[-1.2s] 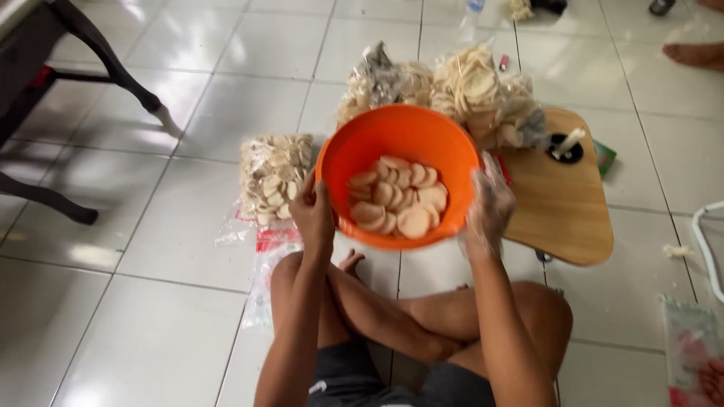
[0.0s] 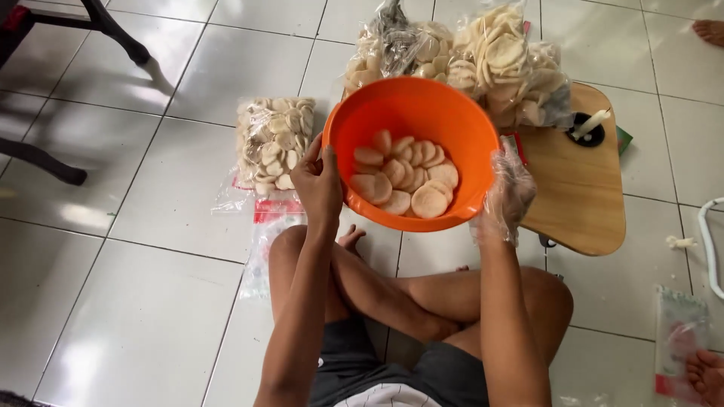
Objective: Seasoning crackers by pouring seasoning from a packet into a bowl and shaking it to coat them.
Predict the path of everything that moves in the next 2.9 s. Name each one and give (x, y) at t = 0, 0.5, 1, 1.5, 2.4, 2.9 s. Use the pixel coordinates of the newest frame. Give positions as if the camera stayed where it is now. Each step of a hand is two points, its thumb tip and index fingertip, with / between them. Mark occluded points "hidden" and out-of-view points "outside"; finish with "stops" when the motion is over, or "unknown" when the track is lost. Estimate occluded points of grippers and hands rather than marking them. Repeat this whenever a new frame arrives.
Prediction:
orange plastic bowl of crackers: (412, 154) (411, 153) (412, 139) (411, 148) (400, 147) (390, 148)
left hand: (329, 148)/(326, 130) (327, 150)/(323, 128) (329, 140)/(328, 121) (330, 142)/(327, 128) (318, 143)/(323, 136) (241, 335)/(253, 320)
right hand: (488, 154)/(494, 140) (492, 155)/(496, 136) (488, 138)/(494, 123) (486, 148)/(494, 137) (472, 141)/(474, 126) (396, 134)/(404, 134)

